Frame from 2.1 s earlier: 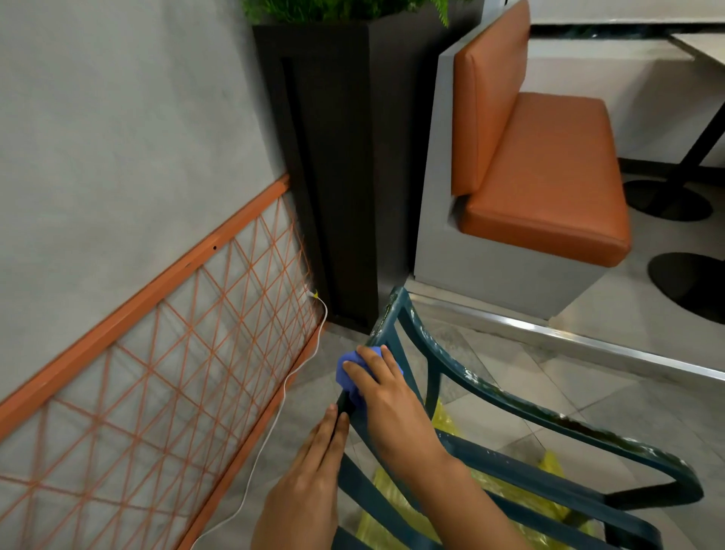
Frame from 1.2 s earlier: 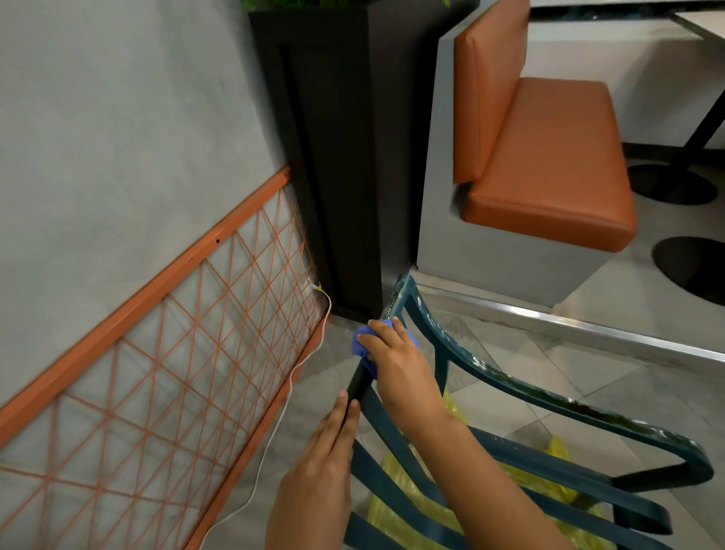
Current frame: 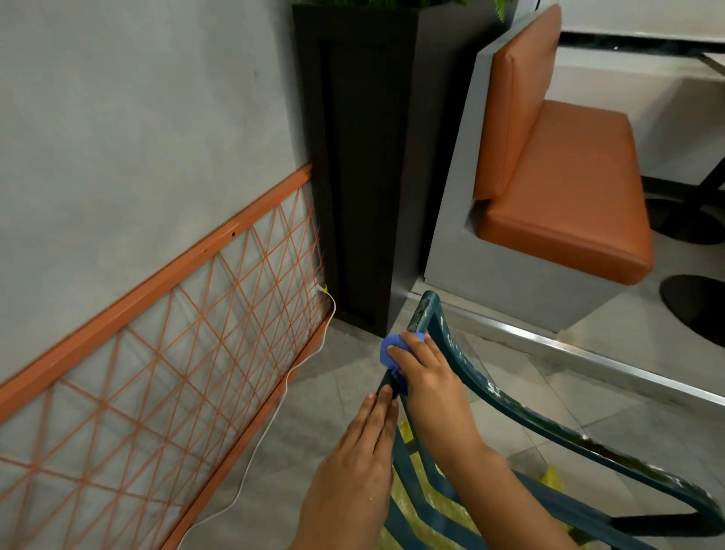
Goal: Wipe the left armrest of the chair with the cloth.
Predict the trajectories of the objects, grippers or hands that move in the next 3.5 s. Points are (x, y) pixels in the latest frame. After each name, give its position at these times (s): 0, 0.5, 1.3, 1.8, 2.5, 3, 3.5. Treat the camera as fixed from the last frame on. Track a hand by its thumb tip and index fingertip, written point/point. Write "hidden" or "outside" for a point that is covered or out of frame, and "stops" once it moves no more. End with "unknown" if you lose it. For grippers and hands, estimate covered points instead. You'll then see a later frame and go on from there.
blue cloth: (398, 352) (404, 340) (410, 324) (407, 329) (405, 336) (439, 341) (419, 305)
left hand: (387, 480)/(393, 409) (400, 453)/(400, 398) (403, 444)/(399, 388) (403, 440)/(400, 386) (412, 449)/(406, 385) (428, 375)/(428, 329) (410, 389)/(419, 344)
right hand: (409, 387)/(390, 350) (420, 357)/(398, 329) (423, 342)/(403, 311) (421, 344)/(401, 315) (414, 354)/(403, 320) (452, 336)/(442, 308) (432, 327)/(419, 288)

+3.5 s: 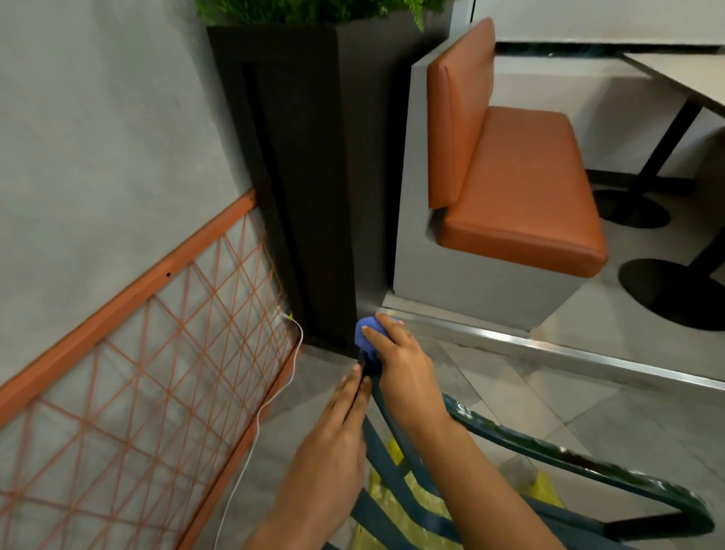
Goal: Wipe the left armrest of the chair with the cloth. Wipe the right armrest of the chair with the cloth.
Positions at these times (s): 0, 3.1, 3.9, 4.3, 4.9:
blue cloth: (369, 336) hidden (394, 345) (401, 356) (455, 405)
left hand: (364, 436)/(371, 381) (394, 371)/(390, 327) (394, 374)/(386, 327) (394, 376)/(389, 327) (458, 384)/(461, 351)

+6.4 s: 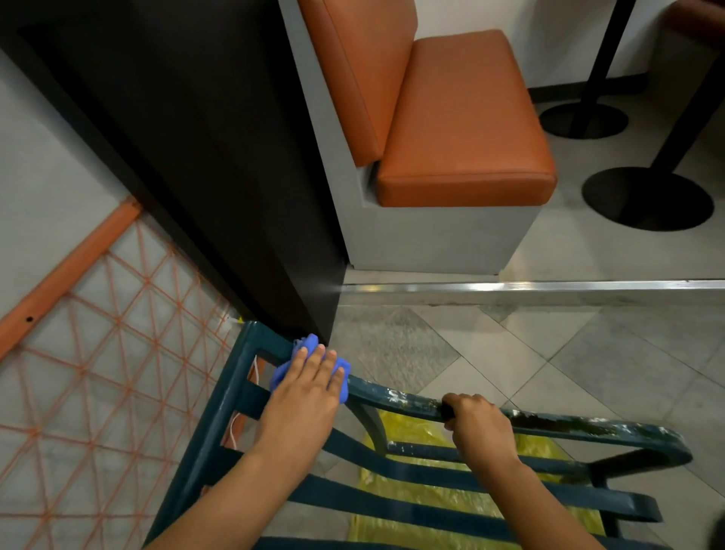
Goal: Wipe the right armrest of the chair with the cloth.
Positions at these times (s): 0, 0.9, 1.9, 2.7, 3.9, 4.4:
blue cloth: (314, 366) (325, 366) (357, 381) (351, 382) (370, 380) (391, 392)
left hand: (326, 384)/(353, 341) (331, 379)/(347, 345) (365, 398)/(382, 361) (348, 423)/(371, 380) (383, 400)/(383, 378) (401, 373)/(388, 370)

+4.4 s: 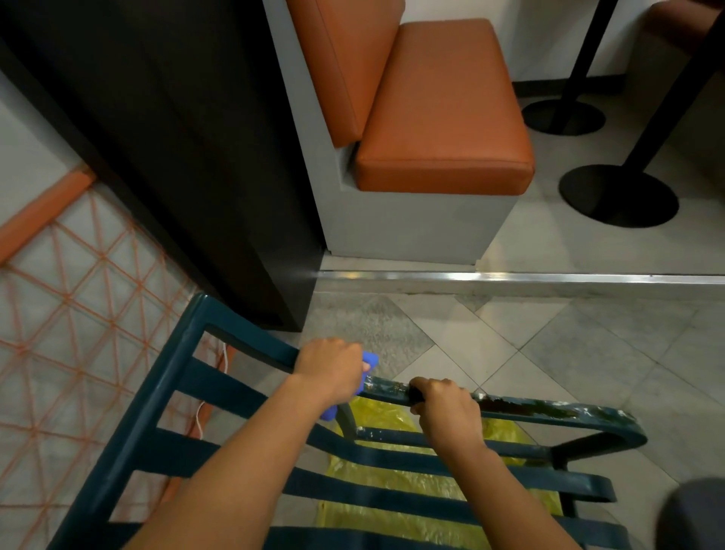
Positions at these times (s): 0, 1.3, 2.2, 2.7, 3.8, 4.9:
blue cloth: (356, 374) (369, 380) (312, 366) (353, 369) (390, 405) (358, 391)
left hand: (367, 355)/(354, 352) (353, 422)/(377, 385) (333, 342)/(314, 343) (358, 408)/(356, 374) (398, 395)/(402, 341) (319, 396)/(329, 364)
right hand: (414, 397)/(406, 382) (415, 397)/(407, 385) (414, 397)/(407, 381) (414, 396)/(407, 380) (387, 428)/(389, 362) (364, 425)/(358, 389)

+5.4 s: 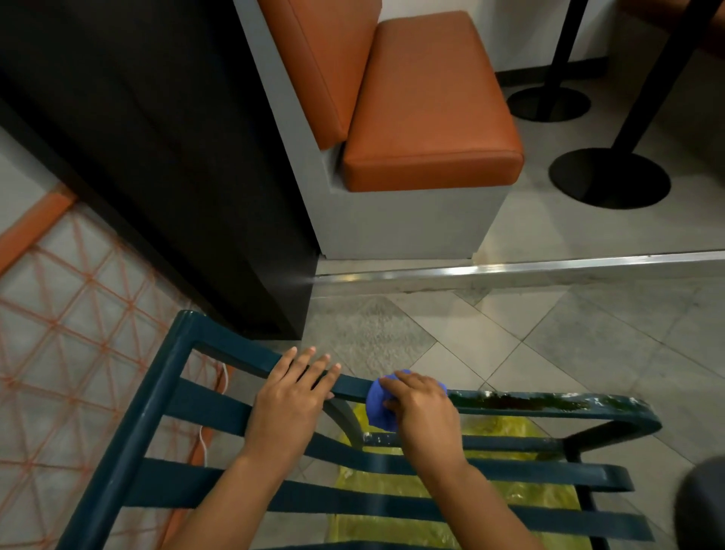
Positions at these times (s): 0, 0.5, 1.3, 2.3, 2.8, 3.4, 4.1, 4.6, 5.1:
blue cloth: (387, 399) (372, 404) (399, 406) (409, 401) (404, 396) (436, 407) (440, 403) (441, 407) (451, 401)
left hand: (310, 404)/(330, 365) (317, 401)/(332, 368) (335, 409)/(348, 376) (349, 406)/(358, 379) (345, 401)/(356, 374) (356, 408)/(361, 376) (384, 407)/(387, 382) stops
right hand: (388, 426)/(378, 393) (384, 394)/(369, 382) (403, 377)/(389, 369) (416, 427)/(401, 397) (405, 454)/(393, 402) (439, 377)/(431, 372) (437, 433)/(426, 408) (442, 432)/(430, 404) (451, 453)/(436, 403)

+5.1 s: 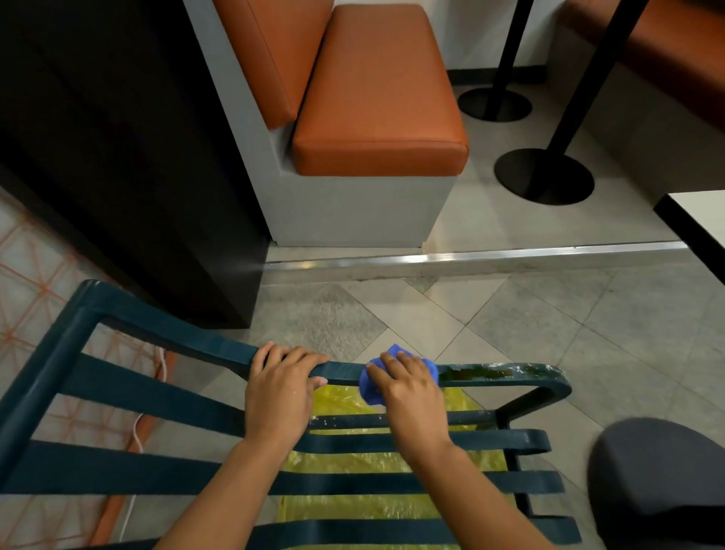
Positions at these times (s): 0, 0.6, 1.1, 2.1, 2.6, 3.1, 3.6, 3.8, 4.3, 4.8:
blue cloth: (390, 375) (402, 376) (403, 398) (430, 367) (441, 363) (450, 365) (431, 370) (456, 365) (452, 365) (463, 366)
left hand: (323, 380)/(324, 358) (323, 377)/(326, 357) (389, 417)/(377, 344) (436, 380)/(428, 339) (442, 403)/(442, 362) (447, 409)/(451, 364) (423, 414)/(430, 364) (450, 411)/(456, 365) (447, 413)/(452, 366) (469, 356)/(459, 355)
right hand: (388, 424)/(375, 377) (419, 435)/(388, 382) (426, 399)/(409, 376) (490, 371)/(479, 363) stops

